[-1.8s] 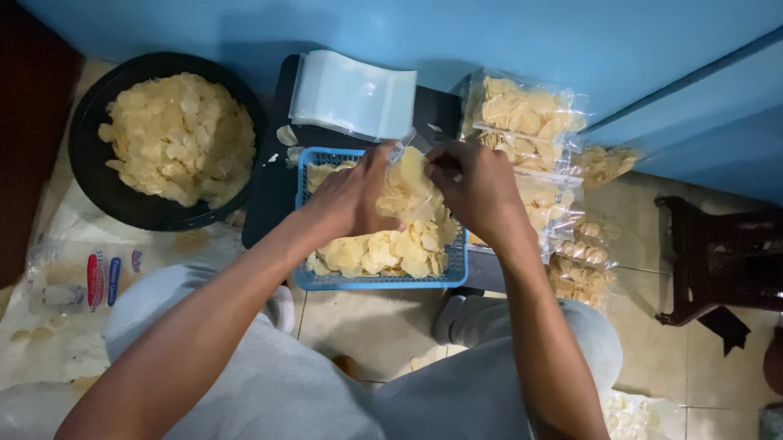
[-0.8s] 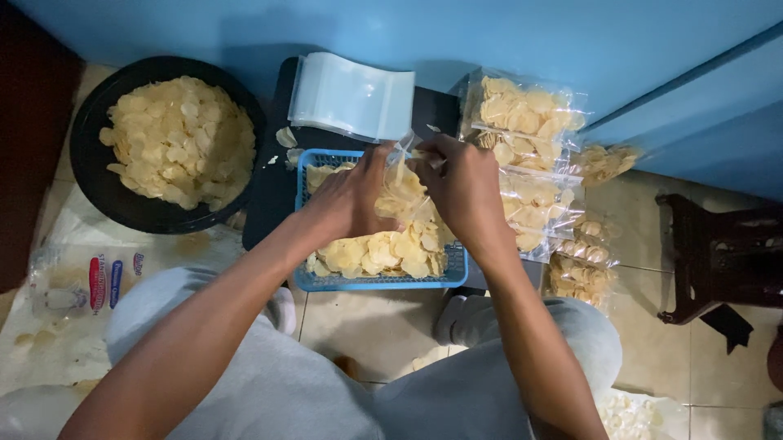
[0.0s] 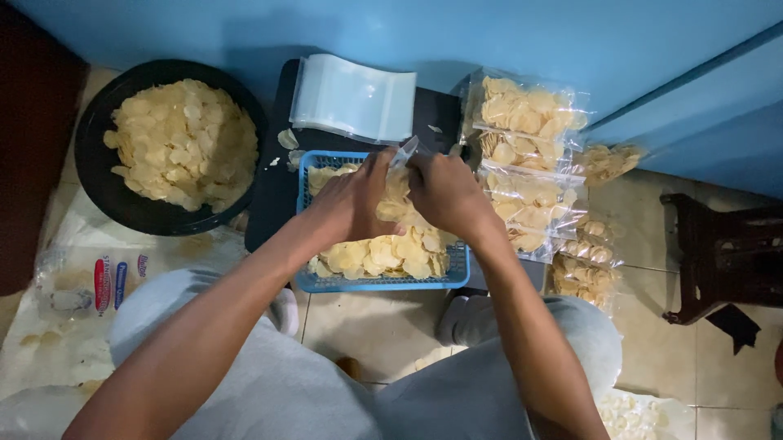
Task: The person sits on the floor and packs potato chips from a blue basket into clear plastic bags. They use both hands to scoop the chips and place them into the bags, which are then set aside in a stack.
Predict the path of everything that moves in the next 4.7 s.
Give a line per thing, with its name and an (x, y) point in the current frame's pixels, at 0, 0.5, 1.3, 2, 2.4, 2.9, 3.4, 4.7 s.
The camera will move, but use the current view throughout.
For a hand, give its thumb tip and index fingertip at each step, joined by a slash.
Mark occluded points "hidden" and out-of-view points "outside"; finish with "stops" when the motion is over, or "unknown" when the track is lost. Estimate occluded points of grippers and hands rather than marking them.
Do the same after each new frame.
small bunch of potato chips: hidden hidden hidden hidden (480, 139) (415, 171) (409, 164) hidden
left hand: (397, 227)/(398, 151) (394, 230)/(399, 151) (379, 206)/(369, 130) (380, 212)/(375, 135) (381, 218)/(376, 137) (388, 214)/(385, 137) (386, 217)/(384, 138) (389, 219)/(391, 140)
right hand: (409, 176)/(410, 183) (419, 167)/(421, 174) (444, 209)/(443, 214) (433, 208)/(436, 215) (480, 141)/(490, 132) (426, 177)/(426, 160) (424, 168)/(424, 149) (415, 190)/(405, 197)

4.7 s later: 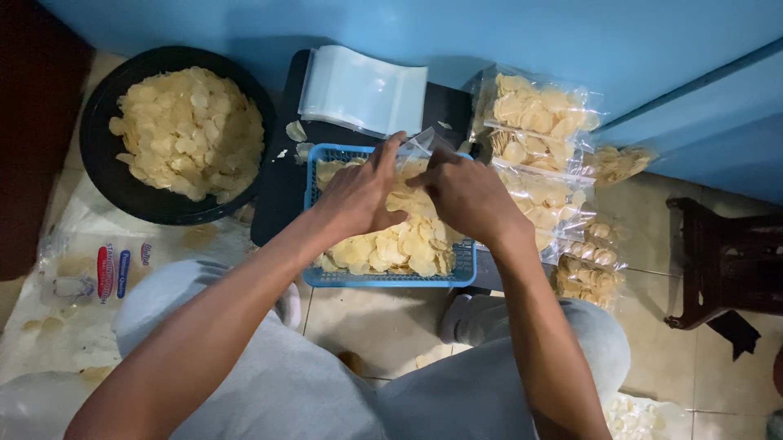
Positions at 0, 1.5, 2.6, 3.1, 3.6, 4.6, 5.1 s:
clear plastic bag of chips: (412, 183) (411, 180) (410, 178) (407, 181) (400, 172) (387, 154) (401, 168)
left hand: (400, 215)/(404, 134) (395, 213)/(389, 132) (389, 211)/(388, 132) (416, 218)/(395, 128) (405, 200)/(375, 111) (396, 187)/(361, 98) (398, 198)/(382, 110)
right hand: (427, 187)/(416, 193) (429, 212)/(423, 188) (427, 195)/(429, 165) (411, 188)/(413, 174) (461, 199)/(462, 192) (445, 220)/(443, 186) (415, 224)/(426, 209)

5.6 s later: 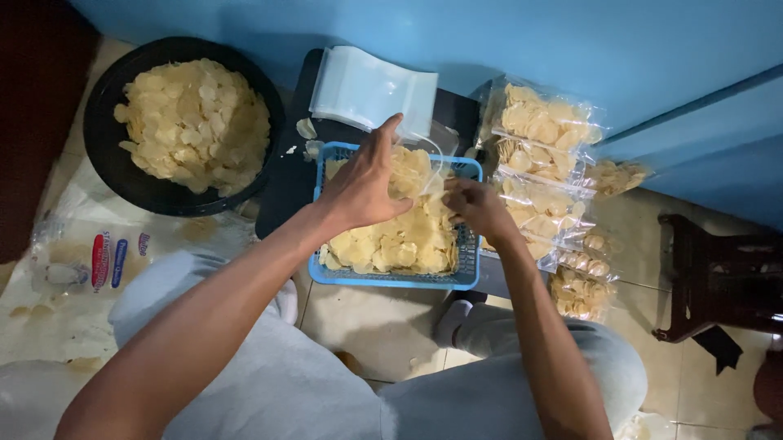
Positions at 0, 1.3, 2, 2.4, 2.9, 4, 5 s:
clear plastic bag of chips: (415, 170) (433, 194) (431, 200) (431, 195) (431, 194) (423, 190) (423, 189)
small stack of round potato chips: hidden (459, 162) (444, 167) (482, 159) (483, 145) hidden hidden
left hand: (410, 201)/(404, 112) (416, 213)/(426, 175) (410, 220)/(424, 183) (410, 216)/(420, 180) (411, 216)/(421, 170) (419, 225)/(431, 159) (413, 213)/(406, 165)
right hand: (445, 198)/(441, 185) (469, 169)/(463, 148) (451, 164)/(456, 159) (490, 152)/(490, 153) (486, 141)/(497, 130) (444, 192)/(445, 206) (406, 258)/(404, 241)

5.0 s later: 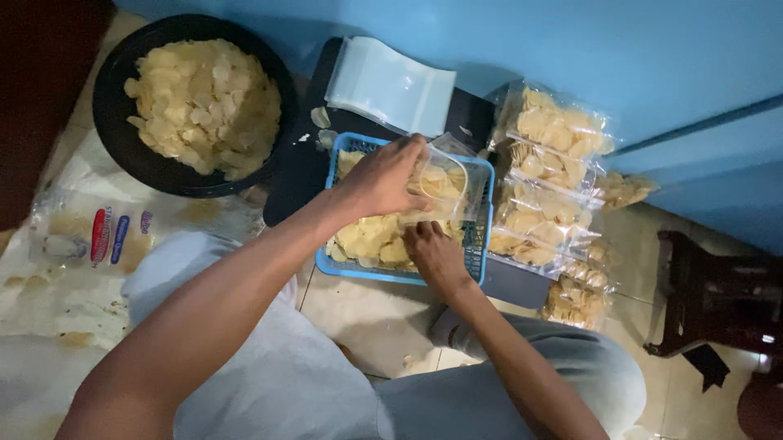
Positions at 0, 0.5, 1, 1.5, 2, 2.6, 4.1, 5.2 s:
small bunch of potato chips: hidden hidden hidden (506, 177) (482, 174) (476, 173) hidden hidden
right hand: (412, 253)/(411, 235) (448, 225)/(453, 229) (419, 245)/(429, 223) (512, 180)/(513, 172) (478, 167)/(484, 168) (479, 169)/(484, 170) (458, 186)/(452, 179) (455, 203)/(457, 180)

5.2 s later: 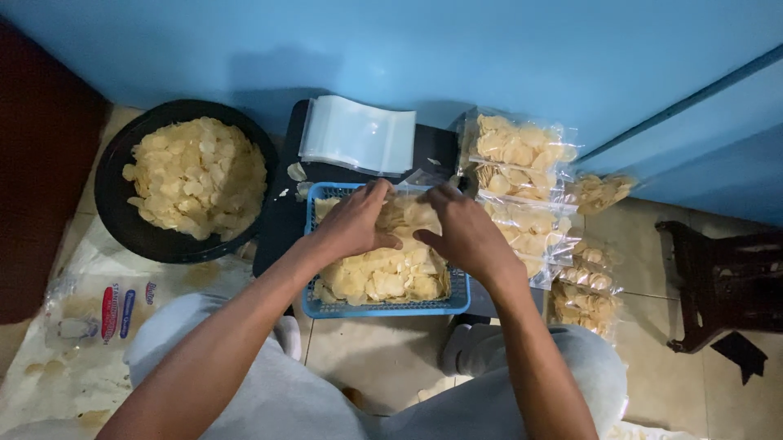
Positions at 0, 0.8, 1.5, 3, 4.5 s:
left hand: (393, 249)/(391, 196) (393, 244)/(392, 198) (391, 246)/(391, 201) (408, 230)/(382, 157) (404, 240)/(393, 191)
right hand: (418, 233)/(418, 211) (418, 244)/(422, 235) (436, 236)/(433, 232) (433, 189)/(431, 178) (427, 207)/(431, 194)

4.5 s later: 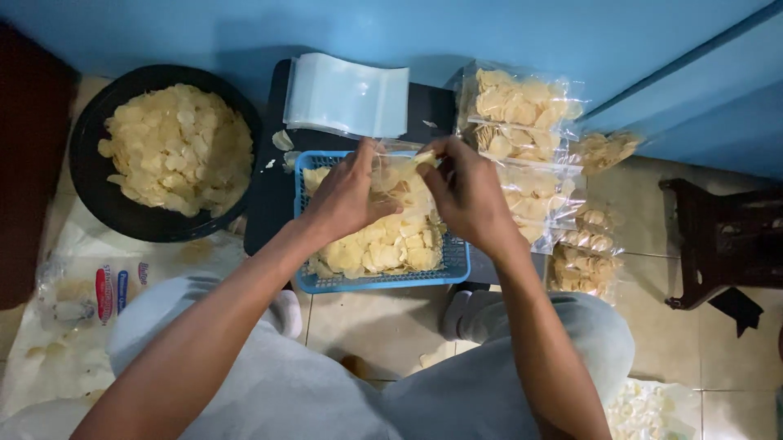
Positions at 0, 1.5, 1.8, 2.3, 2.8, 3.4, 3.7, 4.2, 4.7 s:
left hand: (398, 209)/(385, 156) (383, 222)/(382, 143) (385, 219)/(378, 145) (385, 221)/(382, 145) (390, 216)/(383, 142) (390, 217)/(384, 141) (397, 222)/(393, 142) (393, 224)/(394, 143) (395, 228)/(394, 150)
right hand: (422, 173)/(425, 158) (416, 194)/(407, 186) (403, 220)/(395, 198) (406, 211)/(397, 205) (427, 203)/(420, 187) (419, 207)/(416, 196) (415, 204)/(419, 199) (414, 206)/(409, 210) (405, 209)/(408, 208)

